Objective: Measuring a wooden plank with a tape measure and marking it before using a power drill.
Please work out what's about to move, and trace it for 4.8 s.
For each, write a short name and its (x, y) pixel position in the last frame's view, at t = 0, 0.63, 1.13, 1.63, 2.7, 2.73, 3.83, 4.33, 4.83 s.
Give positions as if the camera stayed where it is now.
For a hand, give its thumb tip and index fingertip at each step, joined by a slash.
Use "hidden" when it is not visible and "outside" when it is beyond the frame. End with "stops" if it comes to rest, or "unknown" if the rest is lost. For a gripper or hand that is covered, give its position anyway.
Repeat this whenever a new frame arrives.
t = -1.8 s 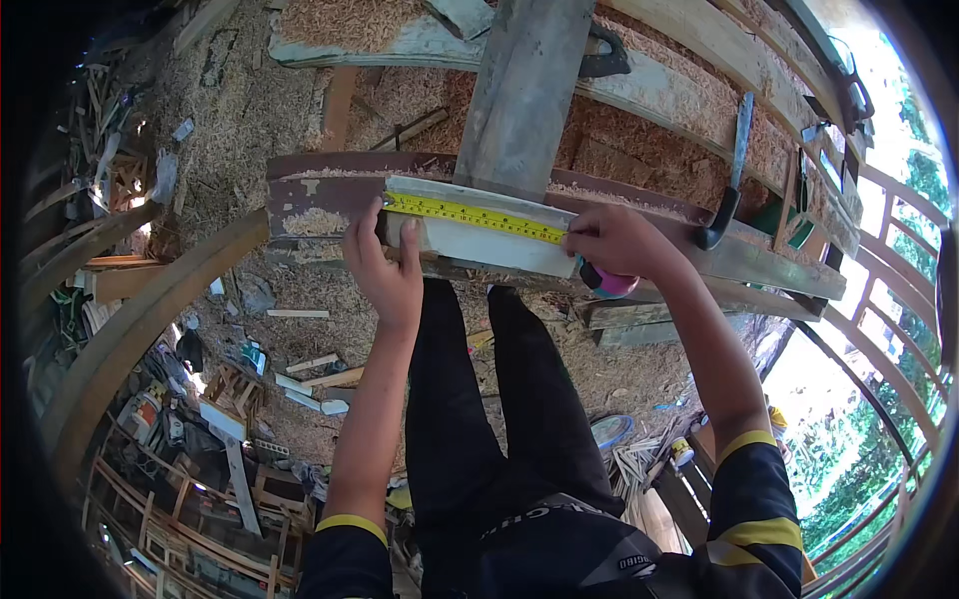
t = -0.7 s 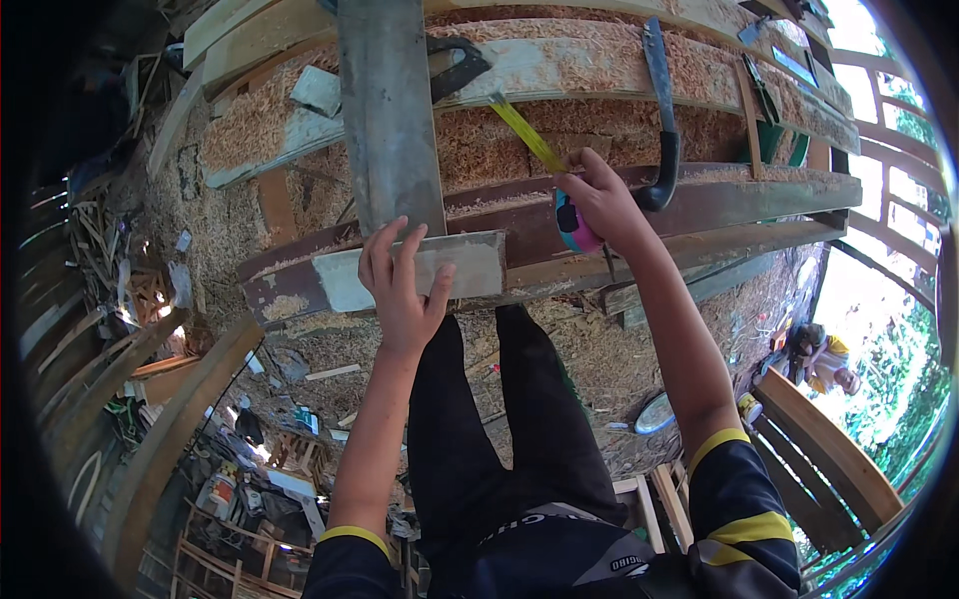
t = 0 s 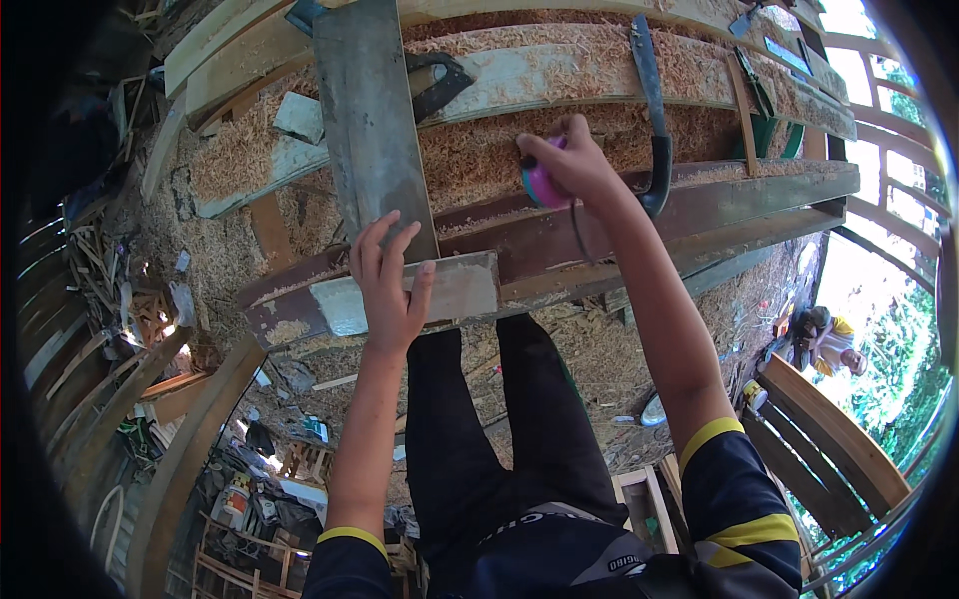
pink and teal tape measure: (544, 178) (516, 60) (516, 60) (516, 60) (516, 60) (516, 60) (516, 62) (434, 221) (449, 338)
left hand: (432, 258)/(413, 226) (414, 320)/(380, 248) (384, 338)/(372, 266) (383, 333)/(375, 270) (384, 339)/(365, 264) (384, 340)/(360, 263) (419, 282)/(394, 250) (346, 292)/(351, 272) (308, 323)/(324, 321)
right hand: (522, 142)/(555, 131) (479, 141)/(499, 100) (460, 320)/(447, 252) (461, 320)/(444, 254) (461, 322)/(442, 251) (463, 322)/(445, 250) (500, 90)/(527, 53) (460, 225)/(470, 178) (485, 336)/(469, 301)

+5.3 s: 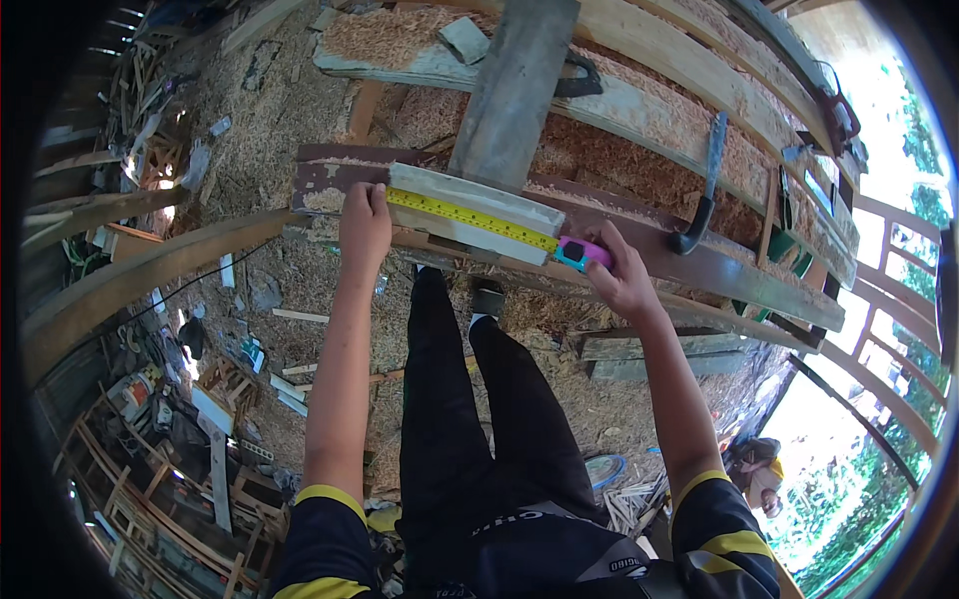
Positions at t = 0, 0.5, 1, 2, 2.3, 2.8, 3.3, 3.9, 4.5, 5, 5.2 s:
left hand: (381, 183)/(375, 193) (383, 188)/(374, 196) (383, 191)/(375, 202) (385, 196)/(378, 202) (386, 196)/(378, 203) (387, 194)/(378, 204) (387, 196)/(378, 204) (388, 201)/(380, 199) (428, 235)/(416, 207) (429, 237)/(412, 213) (429, 237)/(412, 214)

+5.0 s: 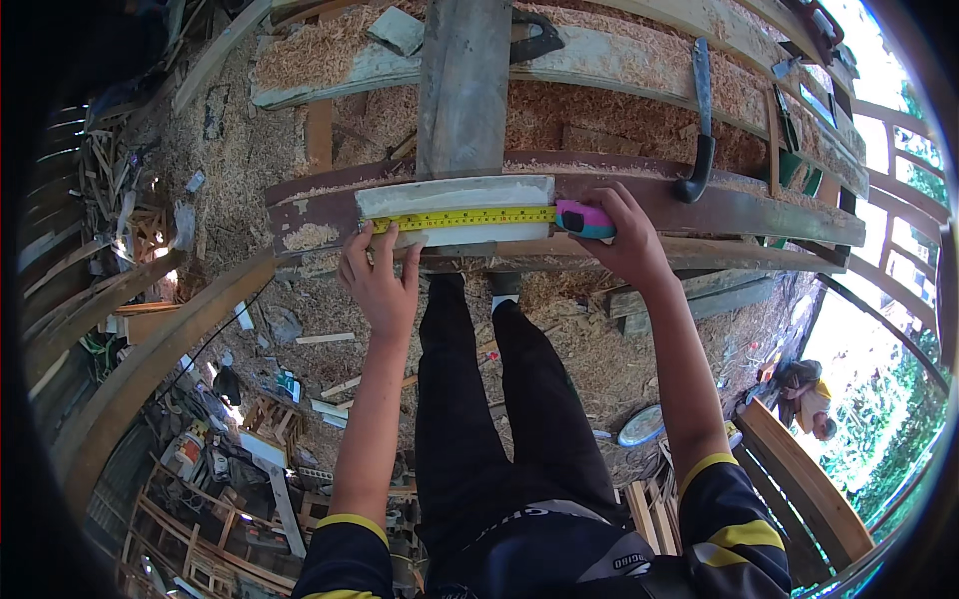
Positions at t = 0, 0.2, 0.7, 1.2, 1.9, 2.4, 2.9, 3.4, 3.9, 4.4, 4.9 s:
left hand: (419, 245)/(395, 227) (419, 245)/(394, 227) (418, 246)/(392, 225) (416, 246)/(391, 224) (416, 245)/(395, 226) (463, 254)/(457, 221) (478, 258)/(478, 217) stops
right hand: (577, 236)/(588, 199) (583, 232)/(589, 199) (584, 228)/(588, 189) (585, 228)/(584, 186) (585, 230)/(581, 181) stops

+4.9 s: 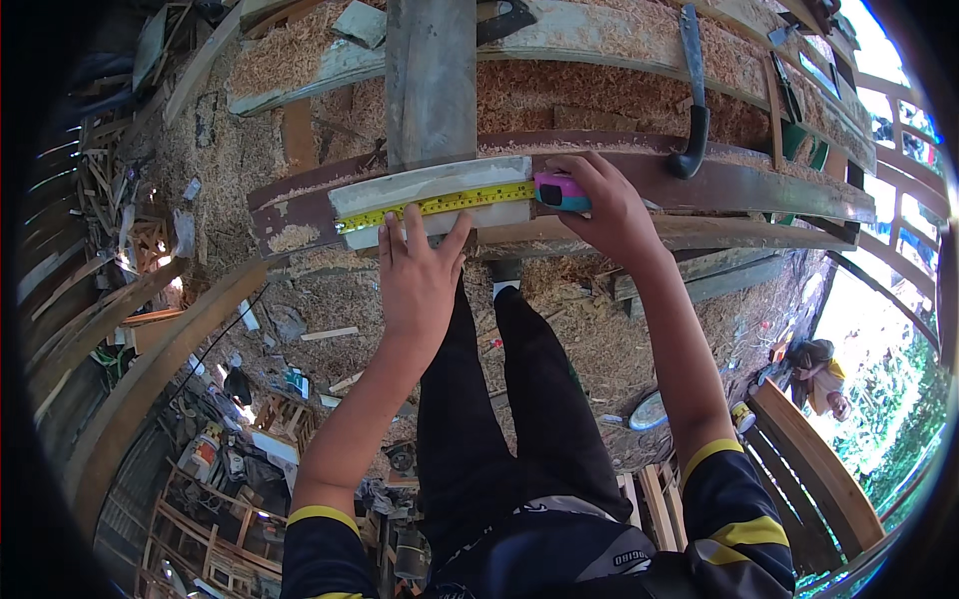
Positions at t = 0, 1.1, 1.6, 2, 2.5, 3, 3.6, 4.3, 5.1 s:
pink and teal tape measure: (560, 192) (565, 192) (566, 194) (566, 193) (566, 193) (565, 193) (565, 193) (569, 222) (540, 256)
left hand: (456, 253)/(461, 211) (403, 259)/(378, 226) (387, 258)/(376, 224) (398, 262)/(393, 223) (397, 266)/(389, 226) (397, 260)/(388, 224) (398, 262)/(388, 226) (377, 241)/(339, 213) (424, 232)/(409, 213)
right hand: (564, 210)/(557, 164) (573, 212)/(560, 166) (572, 211)/(561, 166) (571, 211)/(561, 167) (572, 213)/(561, 167) (570, 213)/(560, 168) (573, 212)/(563, 166) (571, 236)/(565, 198) (520, 266)/(556, 239)

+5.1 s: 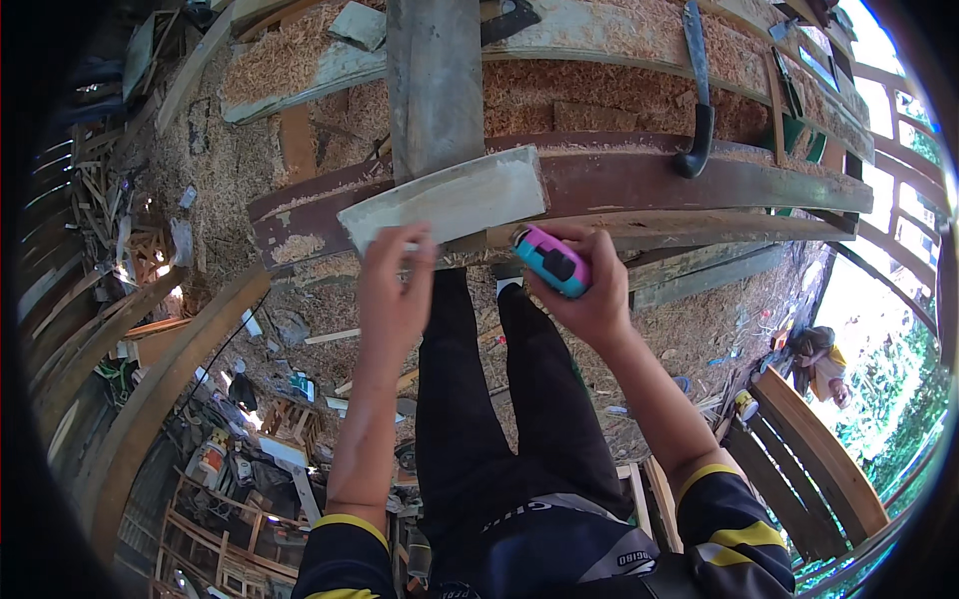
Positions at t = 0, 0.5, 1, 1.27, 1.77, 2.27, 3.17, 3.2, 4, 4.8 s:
pink and teal tape measure: (551, 262) (530, 309) (527, 319) (523, 326) (512, 317) (507, 311) (560, 248) (560, 246) (573, 237) (567, 241)
short whitish wooden block: (445, 202) (445, 202) (445, 204) (446, 204) (445, 204) (441, 206) (309, 223) (305, 235) stops
left hand: (434, 242)/(417, 222) (457, 189)/(450, 197) (456, 164)/(448, 164) (459, 166)/(452, 160) (458, 168)/(454, 165) (462, 193)/(442, 168) (350, 252)/(313, 232) (355, 250)/(324, 229) (421, 212)/(409, 217) (416, 216)/(402, 223)
right hand: (531, 272)/(566, 245) (514, 321)/(527, 263) (511, 337)/(524, 273) (506, 343)/(518, 284) (501, 306)/(499, 283) (490, 272)/(492, 277) (519, 224)/(528, 217) (521, 223)/(528, 216) (534, 210)/(546, 203) (531, 211)/(543, 205)

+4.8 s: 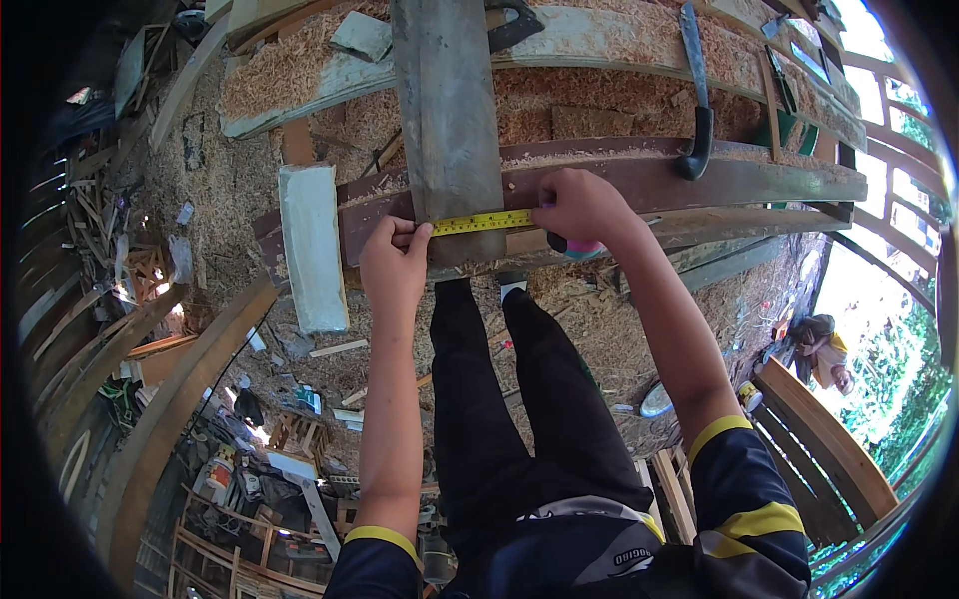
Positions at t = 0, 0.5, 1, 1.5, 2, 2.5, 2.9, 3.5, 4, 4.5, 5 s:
pink and teal tape measure: (577, 246) (571, 232) (569, 223) (556, 213) (523, 213) (524, 215) (528, 214) (558, 212) (555, 214) (604, 176) (702, 118)
left hand: (426, 225)/(412, 233) (424, 219)/(408, 226) (423, 209)/(402, 215) (428, 208)/(408, 221) (429, 214)/(409, 224) (424, 216)/(410, 226) (422, 219)/(410, 228) (458, 224)/(444, 233) (445, 216)/(434, 210) (559, 154)/(547, 152) (688, 105)/(667, 97)
right hand: (540, 217)/(551, 210) (533, 211)/(542, 200) (539, 245)/(549, 208) (548, 233)/(546, 198) (522, 232)/(517, 201) (520, 233)/(518, 199) (529, 231)/(528, 197) (561, 232)/(552, 196) (561, 235)/(550, 192) (595, 196)/(610, 150) (719, 138)/(724, 103)

